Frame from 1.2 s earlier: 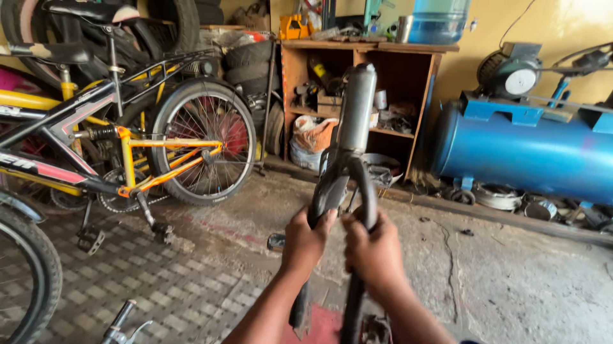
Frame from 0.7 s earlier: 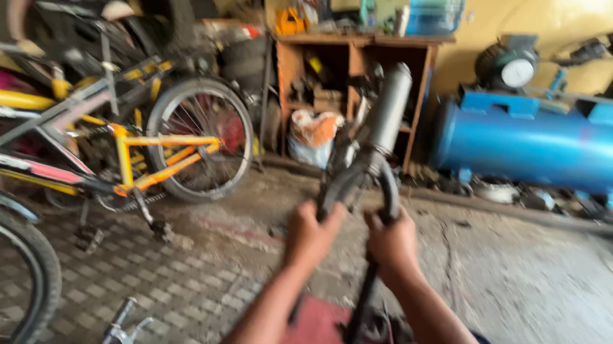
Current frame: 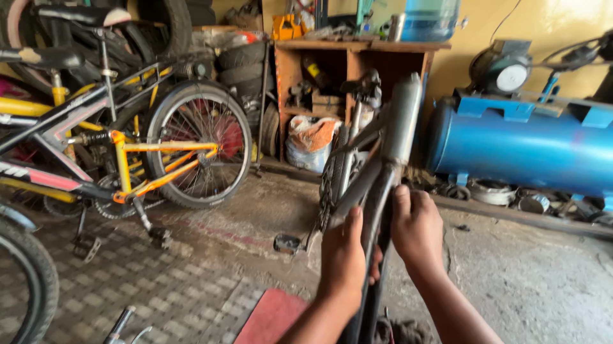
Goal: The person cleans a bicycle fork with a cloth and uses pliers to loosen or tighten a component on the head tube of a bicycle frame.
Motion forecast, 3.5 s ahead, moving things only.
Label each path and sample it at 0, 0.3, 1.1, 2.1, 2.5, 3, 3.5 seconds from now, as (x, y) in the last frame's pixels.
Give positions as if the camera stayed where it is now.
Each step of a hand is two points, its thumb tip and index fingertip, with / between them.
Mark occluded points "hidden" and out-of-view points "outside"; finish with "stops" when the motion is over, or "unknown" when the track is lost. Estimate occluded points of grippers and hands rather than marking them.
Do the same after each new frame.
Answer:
gray bicycle frame with fork: (391, 158) (401, 167) (398, 171) (329, 250) (330, 257) (336, 258) (331, 252)
left hand: (356, 209)/(376, 241) (350, 207)/(361, 220) (382, 233)/(373, 251) (324, 310)/(312, 312) (328, 305)/(324, 303) (324, 308)/(325, 303) (325, 305)/(321, 294)
right hand: (396, 193)/(397, 208) (371, 191)/(376, 207) (393, 213)/(394, 215) (332, 306)/(333, 302) (344, 326)/(338, 305) (372, 297)/(358, 310) (351, 286)/(340, 298)

